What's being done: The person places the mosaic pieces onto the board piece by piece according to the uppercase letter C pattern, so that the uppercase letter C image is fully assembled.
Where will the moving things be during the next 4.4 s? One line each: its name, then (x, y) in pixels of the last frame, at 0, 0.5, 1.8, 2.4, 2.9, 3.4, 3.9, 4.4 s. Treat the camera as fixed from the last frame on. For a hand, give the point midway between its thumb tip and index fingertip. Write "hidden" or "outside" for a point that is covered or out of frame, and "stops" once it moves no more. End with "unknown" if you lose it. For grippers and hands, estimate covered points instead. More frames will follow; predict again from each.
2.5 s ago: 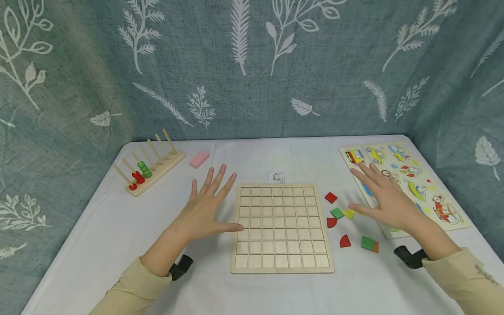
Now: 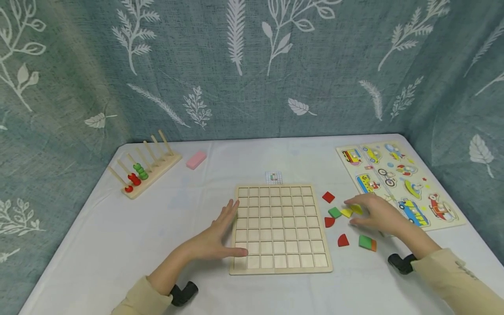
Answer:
yellow quarter-circle mosaic piece: (346, 213) (346, 213) (347, 211) (342, 207) (334, 205) (322, 204) (309, 202) (296, 202)
right hand: (334, 212) (332, 212) (334, 210) (331, 207) (323, 206) (311, 203) (297, 201) (286, 201)

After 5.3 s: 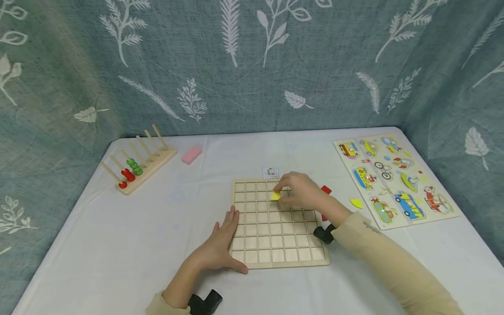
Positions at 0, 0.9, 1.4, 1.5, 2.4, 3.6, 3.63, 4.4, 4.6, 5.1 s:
yellow quarter-circle mosaic piece: (276, 196) (265, 194) stops
right hand: (266, 195) (255, 193) (252, 193) (252, 194) (252, 195) (264, 188) (265, 187) (291, 185) (298, 185) (311, 190)

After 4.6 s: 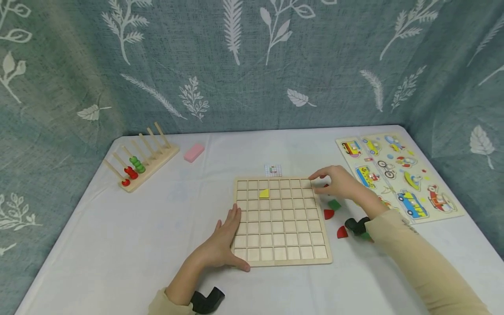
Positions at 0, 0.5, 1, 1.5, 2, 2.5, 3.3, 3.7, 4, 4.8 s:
red square mosaic piece: (328, 189) (328, 189) (328, 190) (328, 192) (327, 190) (325, 189) (315, 189) (305, 190) (298, 192) (282, 192)
right hand: (300, 184) (313, 189) (316, 188) (317, 188) (317, 188) (316, 188) (307, 189) (296, 190) (289, 191) (274, 191)

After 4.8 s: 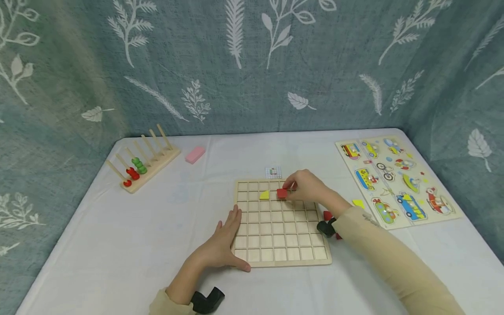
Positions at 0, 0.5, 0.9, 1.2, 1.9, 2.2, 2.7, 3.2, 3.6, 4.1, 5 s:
right hand: (274, 192) (268, 193) (267, 193) (267, 194) (267, 195) (269, 194) (274, 196) (284, 193) (299, 194) (319, 198) (340, 202)

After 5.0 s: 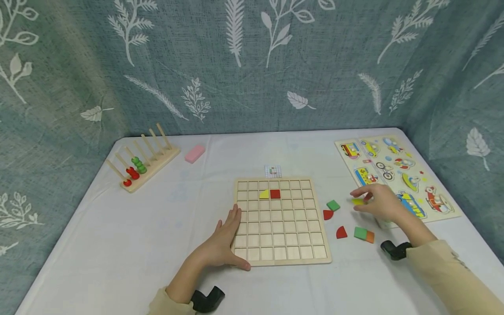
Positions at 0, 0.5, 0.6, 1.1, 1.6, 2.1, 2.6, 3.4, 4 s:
right hand: (339, 201) (344, 201) (345, 201) (344, 201) (342, 203) (344, 204) (344, 207) (346, 209) (342, 206)

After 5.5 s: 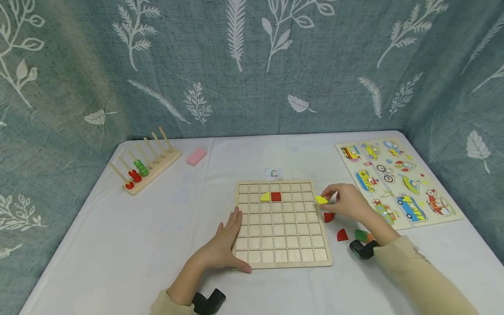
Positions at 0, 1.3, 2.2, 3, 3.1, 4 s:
yellow quarter-circle mosaic piece: (320, 200) (292, 194) (286, 195) stops
right hand: (309, 202) (281, 196) (276, 198) (278, 196) (278, 196) (297, 197)

